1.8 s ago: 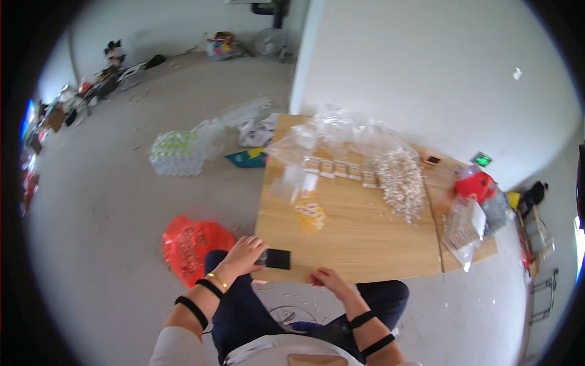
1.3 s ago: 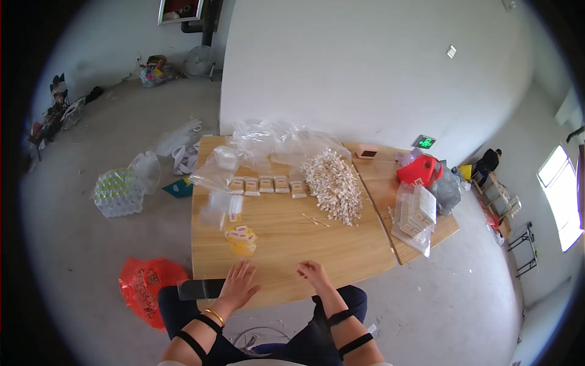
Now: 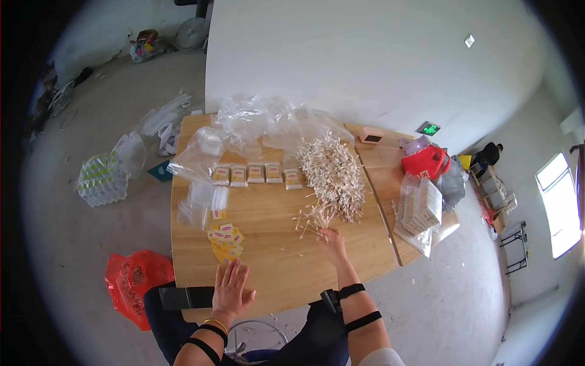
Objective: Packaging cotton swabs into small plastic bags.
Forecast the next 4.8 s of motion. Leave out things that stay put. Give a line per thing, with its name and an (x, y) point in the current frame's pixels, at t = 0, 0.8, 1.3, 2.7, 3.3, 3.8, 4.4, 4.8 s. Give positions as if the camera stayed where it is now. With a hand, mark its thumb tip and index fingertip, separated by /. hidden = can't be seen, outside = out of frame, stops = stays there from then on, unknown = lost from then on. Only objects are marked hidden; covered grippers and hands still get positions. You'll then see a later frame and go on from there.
small bunch of cotton swabs: (319, 218) (314, 221) (309, 228) (275, 260) (277, 259) (269, 256) (275, 258) (267, 259)
left hand: (253, 293)/(247, 268) (254, 293)/(249, 268) (254, 294)/(248, 269) (272, 286)/(262, 251) (269, 275)/(268, 244) (263, 271)/(262, 243) (262, 264)/(265, 258) (264, 270)/(261, 248)
right hand: (316, 238)/(320, 231) (310, 237)/(328, 221) (306, 242)/(313, 234) (285, 254)/(279, 247) (294, 262)/(293, 253) (280, 252)/(279, 242) (301, 253)/(300, 251) (283, 252)/(282, 247)

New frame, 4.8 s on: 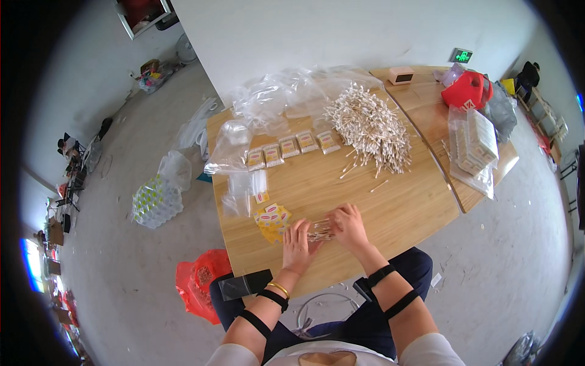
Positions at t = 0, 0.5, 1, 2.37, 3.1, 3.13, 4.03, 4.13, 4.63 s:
left hand: (319, 242)/(310, 220) (323, 246)/(315, 220) (333, 234)/(318, 206) (333, 246)/(321, 214) (333, 255)/(320, 223) (333, 257)/(320, 225) (332, 250)/(320, 219) (331, 254)/(321, 223) (334, 250)/(322, 218)
right hand: (334, 220)/(333, 215) (330, 217)/(326, 212) (354, 217)/(355, 209) stops

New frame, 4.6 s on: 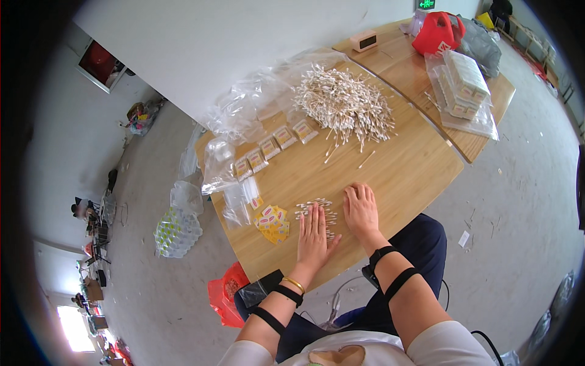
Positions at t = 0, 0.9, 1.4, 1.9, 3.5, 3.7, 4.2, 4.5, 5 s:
left hand: (340, 236)/(319, 208) (337, 225)/(315, 198) (339, 222)/(315, 200) (338, 218)/(315, 196) (317, 217)/(298, 191) (296, 208)/(280, 190) (312, 206)/(297, 187) (305, 211)/(291, 194) (325, 239)/(305, 215)
right hand: (346, 199)/(348, 190) (345, 199)/(348, 190) (346, 199)/(348, 190) (347, 199)/(348, 190) (351, 198)/(351, 190) (354, 197)/(353, 189) (323, 197)/(319, 187) (336, 196)/(331, 186) (332, 227)/(327, 212)

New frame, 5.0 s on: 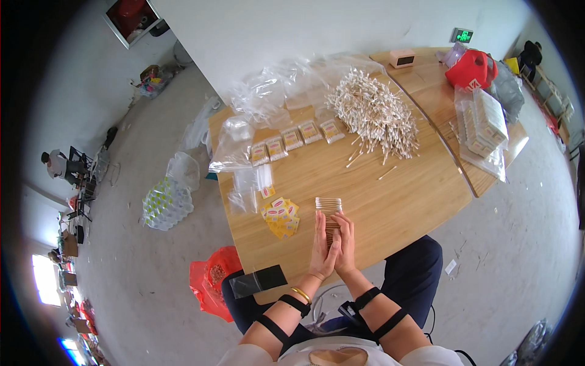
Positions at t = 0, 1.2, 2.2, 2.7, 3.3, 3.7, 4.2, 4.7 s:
left hand: (336, 241)/(317, 214) (334, 255)/(331, 230) (351, 247)/(342, 221) (355, 246)/(342, 219) (352, 248)/(343, 225) (333, 246)/(317, 220) (345, 252)/(332, 225) (344, 245)/(331, 223)
right hand: (341, 230)/(340, 215) (362, 217)/(364, 204) stops

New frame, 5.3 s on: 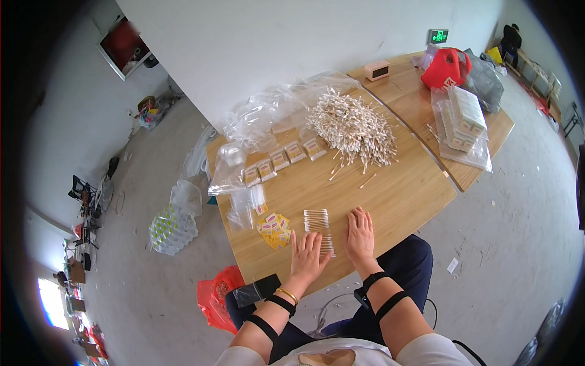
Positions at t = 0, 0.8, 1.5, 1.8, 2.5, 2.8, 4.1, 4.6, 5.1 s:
small bunch of cotton swabs: (319, 237) (320, 242) (318, 245) (320, 245) (320, 244) (321, 244) (321, 247) stops

